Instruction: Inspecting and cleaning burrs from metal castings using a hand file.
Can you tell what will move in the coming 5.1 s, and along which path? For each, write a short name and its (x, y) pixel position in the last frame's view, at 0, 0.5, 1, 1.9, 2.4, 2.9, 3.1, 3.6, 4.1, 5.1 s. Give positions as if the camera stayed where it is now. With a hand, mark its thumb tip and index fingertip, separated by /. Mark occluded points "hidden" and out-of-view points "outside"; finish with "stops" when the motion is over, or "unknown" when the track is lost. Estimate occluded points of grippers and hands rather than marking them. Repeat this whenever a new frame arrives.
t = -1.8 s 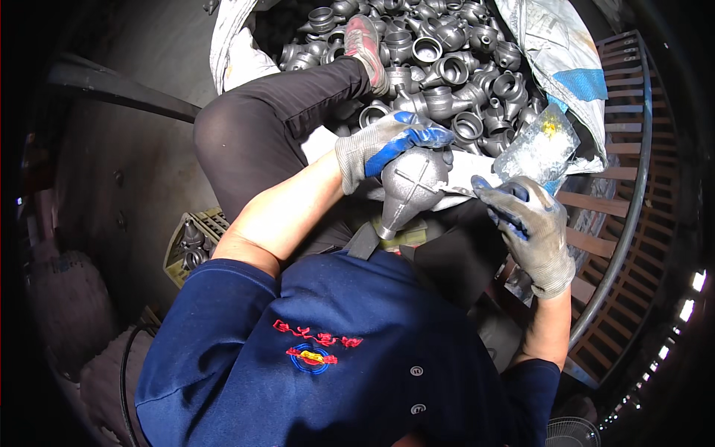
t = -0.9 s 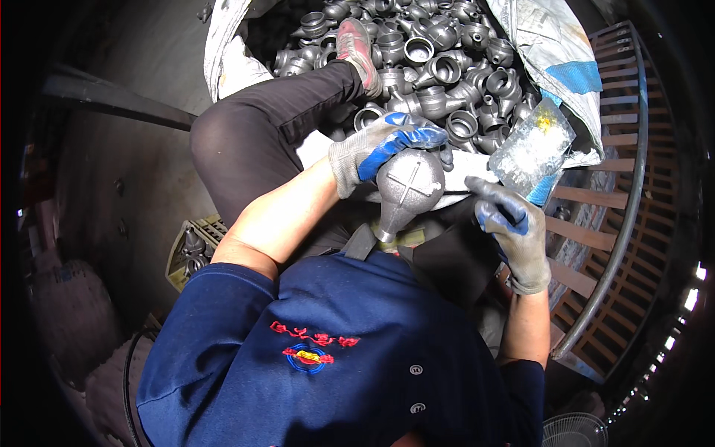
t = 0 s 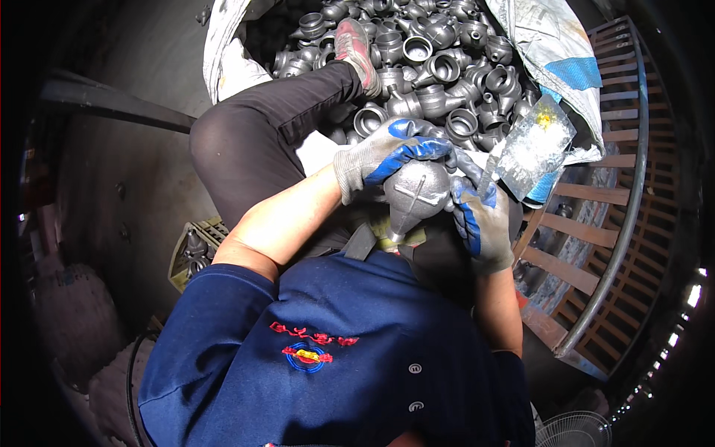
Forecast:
gray metal casting with cross rib: (416, 194) (422, 190) (445, 156) (433, 140) (436, 144) (441, 150) stops
thin flat metal hand file: (489, 170) (484, 166) (501, 180) (463, 189) (461, 186) (490, 161) (480, 156) (490, 159) (495, 159) (487, 188)
left hand: (441, 149)/(448, 156) (443, 156)/(457, 156) (450, 191)/(445, 127) (432, 184)/(428, 94) (428, 182)/(437, 100) (436, 192)/(435, 107) (432, 190)/(431, 108) (436, 196)/(436, 109) (442, 201)/(439, 116) (443, 195)/(431, 117)
right hand: (457, 186)/(457, 160) (467, 178)/(454, 172) (484, 179)/(473, 174) (480, 229)/(476, 193) (482, 221)/(477, 191) (456, 175)/(494, 139) (453, 173)/(489, 136) (456, 166)/(492, 129) (456, 186)/(493, 142) (464, 201)/(469, 165)

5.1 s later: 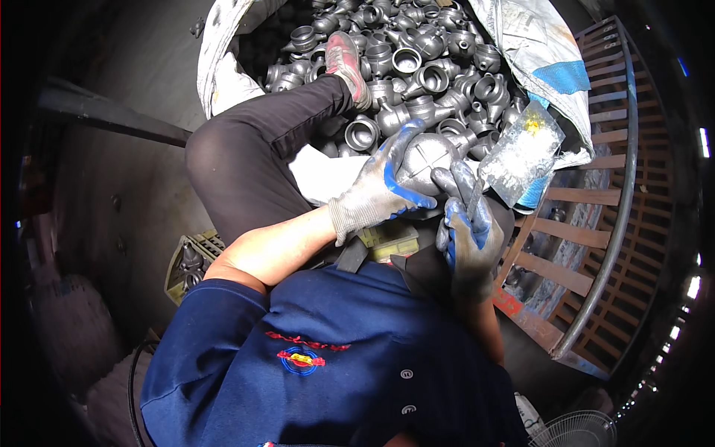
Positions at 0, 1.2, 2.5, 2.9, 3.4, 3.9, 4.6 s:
gray metal casting with cross rib: (428, 163) (439, 188) (446, 181) (659, 272) hidden hidden hidden
gray metal casting with spout: (429, 80) (429, 80) (429, 80) (429, 80) (431, 80) (437, 75) (448, 154)
thin flat metal hand file: (476, 196) (509, 166) (517, 189) (672, 339) (666, 299) (656, 266) (448, 184)
left hand: (433, 204)/(419, 128) (440, 205)/(453, 161) (411, 166)/(425, 183) (400, 77)/(404, 78) (418, 99)/(428, 89) (422, 76)/(420, 76) (427, 149)/(437, 145)
right hand: (453, 210)/(458, 174) (479, 175)/(481, 157) (484, 199)/(495, 173) (656, 317)/(666, 305) (586, 286)/(586, 286) (647, 263)/(649, 254) (440, 193)/(454, 161)

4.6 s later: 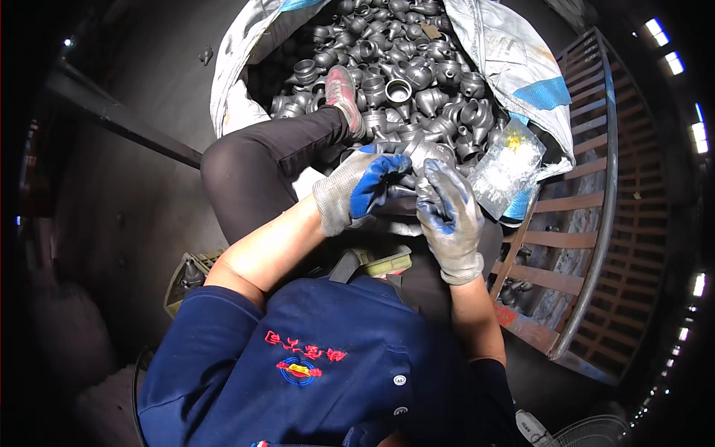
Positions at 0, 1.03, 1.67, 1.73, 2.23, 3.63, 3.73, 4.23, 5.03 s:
gray metal casting with spout: (427, 162) (397, 157) (393, 159) (392, 157) (405, 159) (411, 169) (415, 175) (412, 176) (634, 256)
thin flat metal hand file: (431, 192) (470, 191) (444, 195) (438, 201) (465, 201) (465, 211) (473, 211) (482, 196) (656, 296)
left hand: (411, 162)/(420, 159) (375, 133)/(415, 137) (376, 138)/(407, 141) (377, 138)/(407, 140) (381, 141)/(388, 134) (388, 134)/(398, 132) (386, 136)/(395, 136) (391, 140)/(406, 150) (399, 113)/(397, 112)
right hand: (425, 202)/(434, 171) (432, 197)/(445, 173) (421, 211)/(434, 177) (414, 211)/(430, 176) (442, 213)/(449, 191) (464, 203)/(451, 208) (466, 202)/(455, 203) (450, 207)/(461, 181) (637, 287)/(636, 281)

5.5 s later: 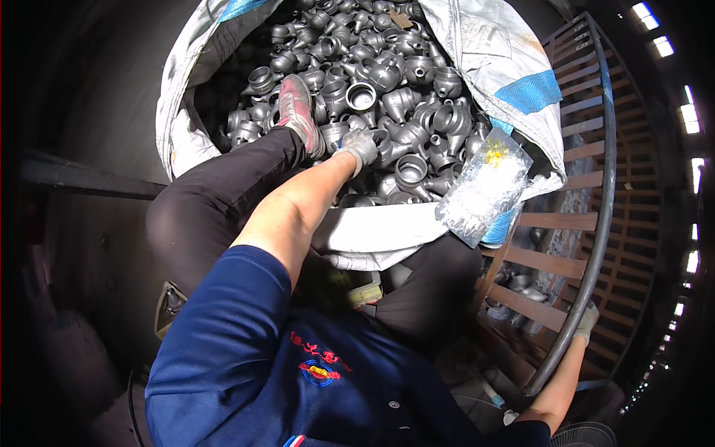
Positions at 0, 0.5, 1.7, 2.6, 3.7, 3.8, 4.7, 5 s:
gray metal casting with spout: (383, 150) (409, 155) (383, 196) (336, 175) (340, 182) (340, 182) (357, 199) (355, 206)
thin flat metal hand file: (638, 312) (623, 302) (446, 218) (367, 204) (368, 215) (371, 214) (345, 242) (362, 251)
left hand: (373, 149)/(371, 141) (391, 142)/(391, 144) (346, 168)/(374, 160) (311, 162)/(320, 139) (318, 165)/(322, 139) (319, 166)/(323, 139) (333, 175)/(357, 164) (330, 173)/(357, 166)
right hand: (580, 299)/(577, 296) (589, 297)/(589, 261) (438, 215)/(430, 202) (381, 248)/(381, 221) (393, 257)/(388, 233) (394, 257)/(389, 232) (368, 259)/(360, 239) (384, 265)/(382, 246)

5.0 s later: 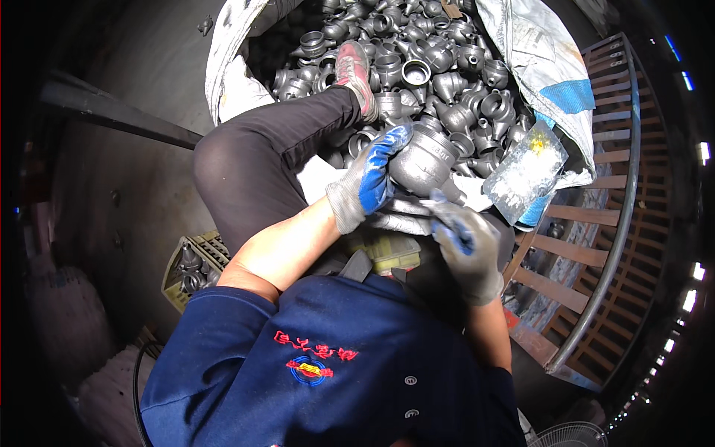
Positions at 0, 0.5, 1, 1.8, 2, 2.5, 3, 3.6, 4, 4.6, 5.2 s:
gray metal casting with spout: (425, 163) (441, 172) (449, 169) (413, 158) (415, 159) (425, 168) (435, 165) (452, 185) (451, 177) (441, 152) (446, 151)
thin flat metal hand file: (425, 208) (488, 212) (492, 221) (468, 225) (481, 221) (480, 219) (485, 217) (502, 214) (497, 194) (453, 184) (452, 192)
left hand: (407, 128)/(428, 127) (419, 132)/(442, 134) (438, 177)/(434, 138) (399, 124)/(427, 126) (422, 149)/(432, 133) (415, 138)/(447, 150) (409, 127)/(440, 136) (424, 147)/(427, 140) (442, 195)/(457, 182) (437, 201)/(450, 181) (437, 197)/(448, 178)
right hand: (444, 224)/(446, 204) (470, 209)/(463, 207) (467, 205)/(465, 196) (419, 232)/(437, 196) (435, 234)/(442, 201) (435, 218)/(449, 185) (448, 212)/(467, 190) (476, 215)/(489, 192) (480, 205)/(506, 168) (457, 227)/(463, 200) (471, 229)/(463, 204)

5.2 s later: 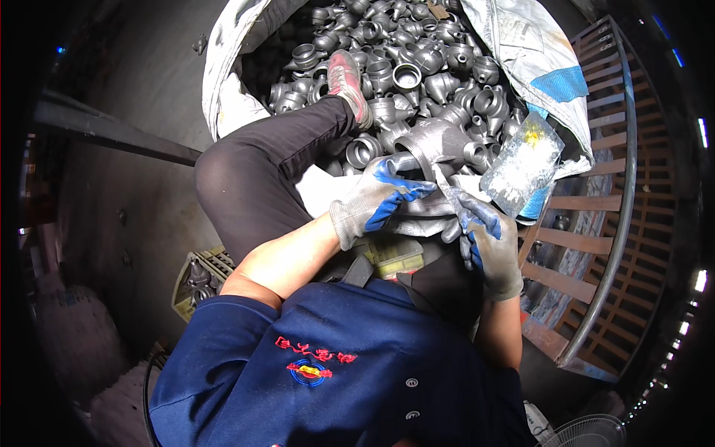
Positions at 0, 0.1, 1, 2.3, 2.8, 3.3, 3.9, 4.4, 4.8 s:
gray metal casting with spout: (436, 150) (433, 150) (435, 160) (456, 199) (447, 198) (452, 179) (441, 181) (433, 180) (440, 181)
thin flat metal hand file: (447, 190) (447, 190) (451, 190) (522, 219) (499, 215) (532, 207) (514, 211) (507, 198) (517, 196)
left hand: (430, 196)/(440, 177) (430, 187)/(438, 168) (426, 194)/(433, 181) (439, 196)/(436, 183) (446, 190)/(447, 167) (413, 156)/(430, 145) (409, 145)/(415, 148) (398, 130)/(401, 148) (411, 137)/(427, 150)
right hand: (468, 226)/(459, 202) (468, 228)/(460, 203) (470, 223)/(469, 199) (479, 214)/(492, 195) (456, 215)/(471, 198) (497, 199)/(498, 185) (483, 199)/(487, 191) (495, 199)/(485, 187) (494, 191)/(495, 180)

